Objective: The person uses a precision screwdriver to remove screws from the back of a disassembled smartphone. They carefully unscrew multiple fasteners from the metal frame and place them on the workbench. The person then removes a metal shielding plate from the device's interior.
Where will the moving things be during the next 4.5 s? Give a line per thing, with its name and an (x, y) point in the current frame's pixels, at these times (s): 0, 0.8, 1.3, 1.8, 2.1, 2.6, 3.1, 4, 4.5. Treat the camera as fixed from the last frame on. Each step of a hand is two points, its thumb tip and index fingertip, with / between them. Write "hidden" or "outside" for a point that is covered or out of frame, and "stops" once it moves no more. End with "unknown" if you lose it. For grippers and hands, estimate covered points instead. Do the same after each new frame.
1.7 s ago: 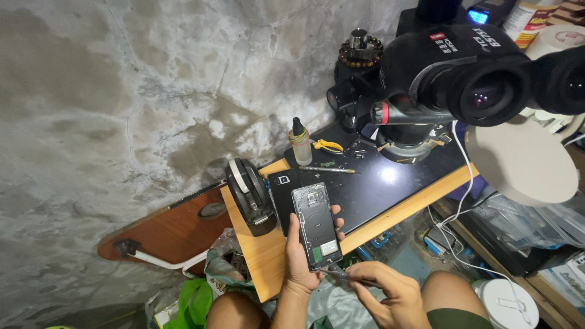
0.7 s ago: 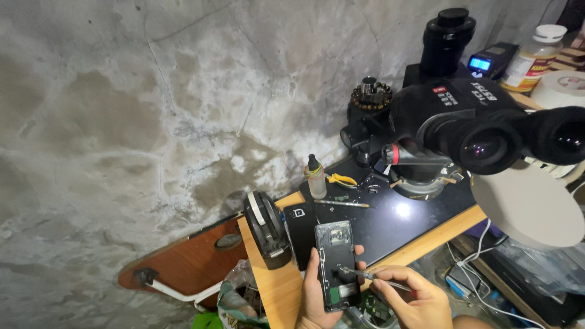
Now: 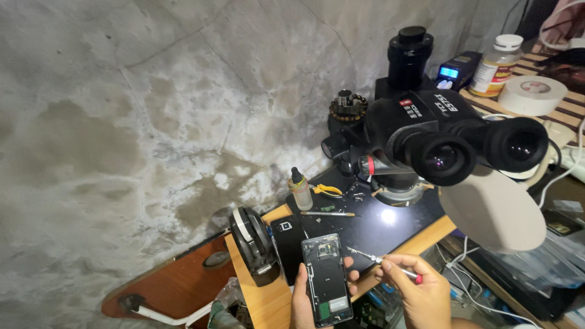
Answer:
smartphone with exposed back: (327, 280) (324, 275) (323, 276) (326, 274) (324, 274) (324, 273) (322, 272) (314, 272) (312, 274)
precision screwdriver with red cap: (384, 263) (378, 305) (387, 294) (357, 232) (339, 231) (343, 240) (347, 256) (331, 246) (385, 259)
left hand: (299, 263)/(337, 253) (298, 261)/(334, 249) (297, 262)/(330, 249) (299, 260)/(330, 246) (298, 261)/(330, 247) (299, 261)/(335, 251) (294, 261)/(327, 246) (286, 262)/(320, 247) (286, 262)/(316, 247)
right hand: (390, 266)/(388, 259) (385, 307)/(381, 303) (395, 294)/(390, 293) (364, 237)/(366, 231) (343, 232)/(341, 229) (351, 266)/(351, 255) (352, 277)/(351, 263) (341, 268)/(334, 255) (413, 266)/(404, 262)

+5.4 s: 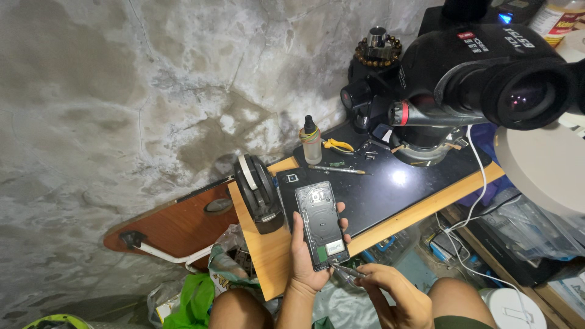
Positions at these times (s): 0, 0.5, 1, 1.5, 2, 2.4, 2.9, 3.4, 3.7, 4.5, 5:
precision screwdriver with red cap: (355, 272) (348, 272) (343, 264) (344, 264) (348, 266) (352, 269) (355, 270) (357, 272) (357, 272) (360, 271) (367, 265)
right hand: (365, 284)/(368, 277) (350, 285)/(358, 275) (353, 280)/(345, 263) (353, 279)/(346, 263) (353, 275)/(350, 258) (354, 281)/(352, 259) (356, 282)/(357, 265) (358, 284)/(358, 265) (358, 282)/(360, 264) (365, 271)/(360, 268) (376, 266)/(371, 260)

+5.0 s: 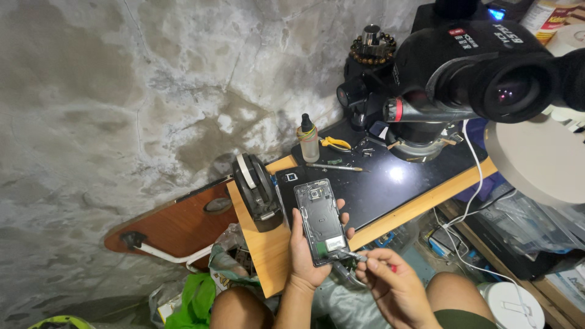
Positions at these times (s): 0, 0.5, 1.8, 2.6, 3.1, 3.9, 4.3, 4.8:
precision screwdriver with red cap: (366, 260) (357, 263) (360, 259) (330, 254) (329, 258) (355, 251) (339, 264) (335, 269)
left hand: (294, 208)/(330, 198) (293, 209)/(330, 197) (295, 209)/(332, 200) (296, 207)/(339, 202) (296, 210)/(338, 205) (298, 210)/(334, 202) (296, 208)/(339, 204) (295, 210)/(339, 205)
right hand: (375, 261)/(370, 256) (365, 267)/(361, 261) (375, 264)/(378, 266) (329, 264)/(334, 255) (329, 263)/(332, 256) (344, 255)/(348, 249) (332, 268)/(334, 257) (332, 272)/(328, 260)

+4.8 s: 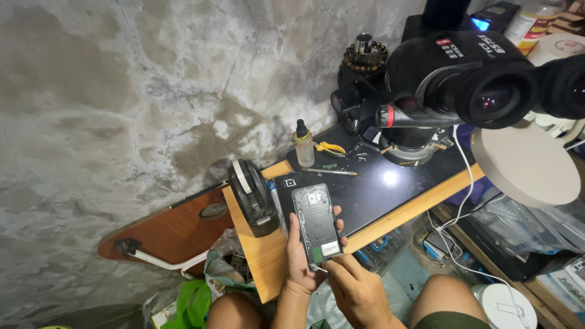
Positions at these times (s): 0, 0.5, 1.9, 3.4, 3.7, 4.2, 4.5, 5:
smartphone with exposed back: (317, 227) (307, 227) (298, 251) (343, 244) stops
precision screwdriver with red cap: (329, 272) (363, 231) (314, 198) stops
left hand: (290, 213)/(334, 208) (277, 215)/(314, 204) (270, 238)/(299, 222) (308, 234)/(345, 218) stops
right hand: (328, 275)/(323, 263) (361, 242)/(355, 231) (390, 147)/(393, 144) (400, 286)/(403, 281) (400, 290)/(402, 283) stops

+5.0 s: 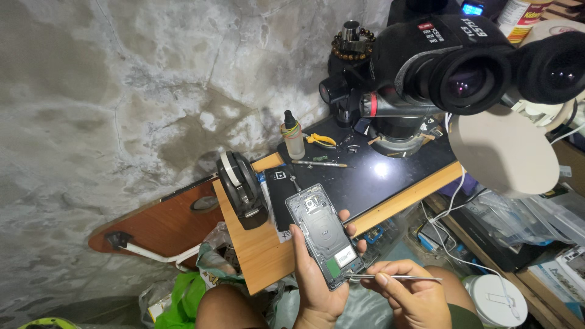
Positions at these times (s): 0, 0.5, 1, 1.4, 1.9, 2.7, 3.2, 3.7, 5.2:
smartphone with exposed back: (324, 236) (321, 237) (316, 239) (302, 244) (280, 257) (270, 246) (255, 241) (262, 243) (264, 243)
metal tweezers: (395, 277) (384, 276) (378, 277) (376, 270) (350, 215) (348, 212) (347, 185) (321, 171) hidden
left hand: (290, 228)/(328, 209) (286, 230)/(322, 210) (282, 233)/(318, 214) (271, 237)/(307, 218) (248, 253)/(279, 229) (240, 241)/(272, 221) (224, 238)/(254, 215) (231, 237)/(262, 216) (235, 237)/(266, 216)
right hand: (385, 278)/(384, 273) (379, 276)/(375, 271) (375, 275)/(370, 273) (372, 267)/(367, 266) (343, 214)/(340, 210) (343, 212)/(341, 208) (343, 182)/(342, 181) (311, 172)/(312, 172) (357, 162)/(361, 160)

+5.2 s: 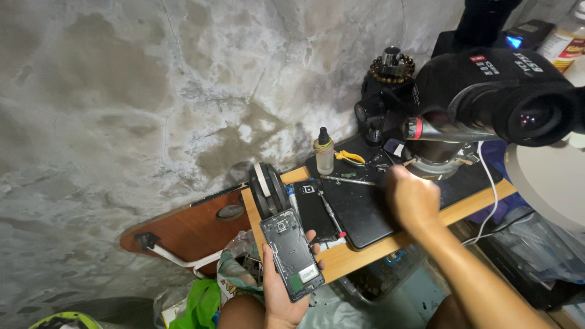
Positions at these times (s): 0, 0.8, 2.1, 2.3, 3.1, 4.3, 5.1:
smartphone with exposed back: (292, 255) (291, 254) (293, 255) (293, 255) (292, 256) (347, 285) (365, 301)
precision screwdriver with red cap: (332, 214) (336, 202) (333, 204) (340, 201) (354, 199) (370, 213) (370, 213)
left hand: (264, 246)/(295, 228) (262, 244)/(292, 224) (263, 245)/(295, 226) (263, 245)/(294, 225) (261, 246)/(294, 226) (322, 269)/(345, 259) (341, 280)/(373, 280)
right hand: (388, 182)/(393, 180) (337, 214)/(345, 211) (343, 216)/(342, 206) (349, 212)/(348, 203) (363, 208)/(363, 199) (361, 312)/(361, 271) (370, 323)/(376, 304)

